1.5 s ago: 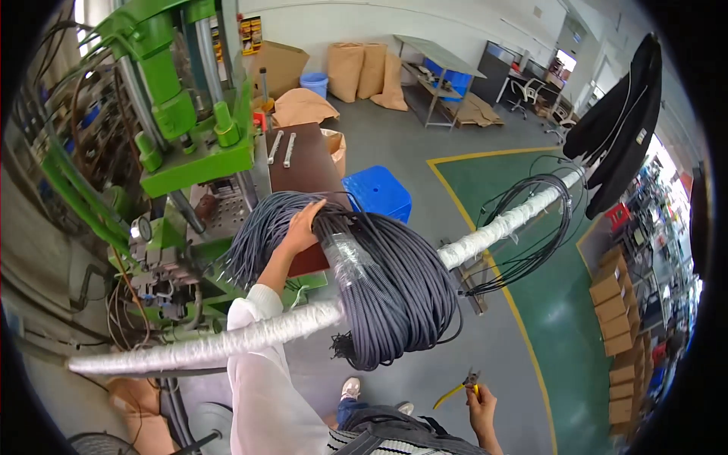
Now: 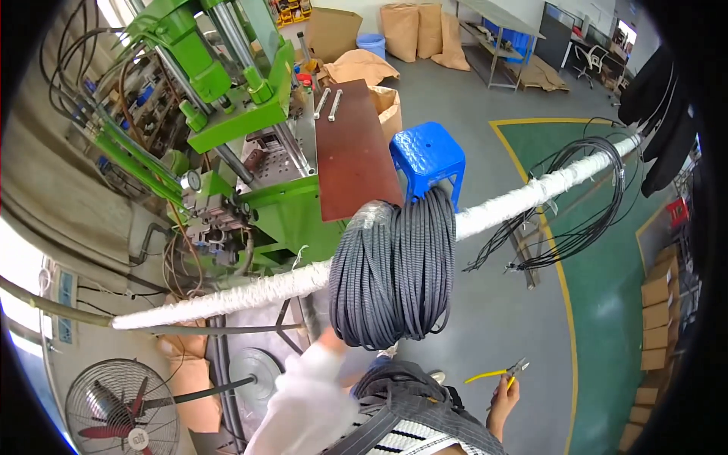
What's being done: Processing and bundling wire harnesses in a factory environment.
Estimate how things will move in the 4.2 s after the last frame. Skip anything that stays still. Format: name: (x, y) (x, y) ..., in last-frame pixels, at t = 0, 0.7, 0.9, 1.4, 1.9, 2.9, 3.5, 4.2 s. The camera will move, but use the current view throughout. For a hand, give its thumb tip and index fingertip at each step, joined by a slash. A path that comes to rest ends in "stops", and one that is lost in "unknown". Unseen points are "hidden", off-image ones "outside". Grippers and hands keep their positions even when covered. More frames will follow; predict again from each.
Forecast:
thick bundle of dark grey cables: (392, 273) (462, 269) (497, 252) (449, 248) (449, 248) hidden hidden hidden
yellow-handled cutting pliers: (506, 373) (496, 390) (493, 393) (500, 436) (556, 440) hidden hidden hidden
left hand: (360, 290)/(364, 281) (479, 260)/(492, 236) (532, 234)/(532, 222) (419, 276)/(414, 268) (533, 344)/(524, 346) (610, 397)/(607, 398) unknown
right hand: (506, 377)/(502, 378) (491, 394)/(487, 394) (486, 399)/(484, 398) (496, 440)/(494, 439) (553, 446)/(549, 447) unknown

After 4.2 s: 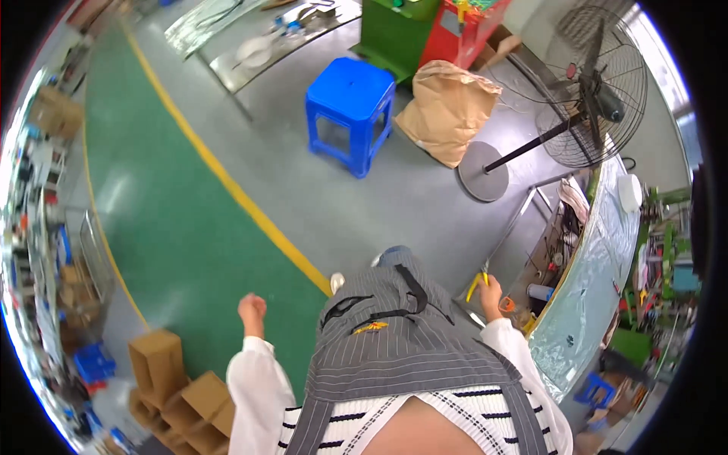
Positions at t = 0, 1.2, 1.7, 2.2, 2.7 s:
yellow-handled cutting pliers: (481, 276) (473, 187) (478, 31) (443, 5) outside
left hand: (254, 294)/(256, 295) (354, 52)/(353, 55) outside outside outside
right hand: (481, 281)/(481, 283) (473, 189)/(471, 194) (482, 34)/(484, 36) (444, 2)/(446, 7) outside

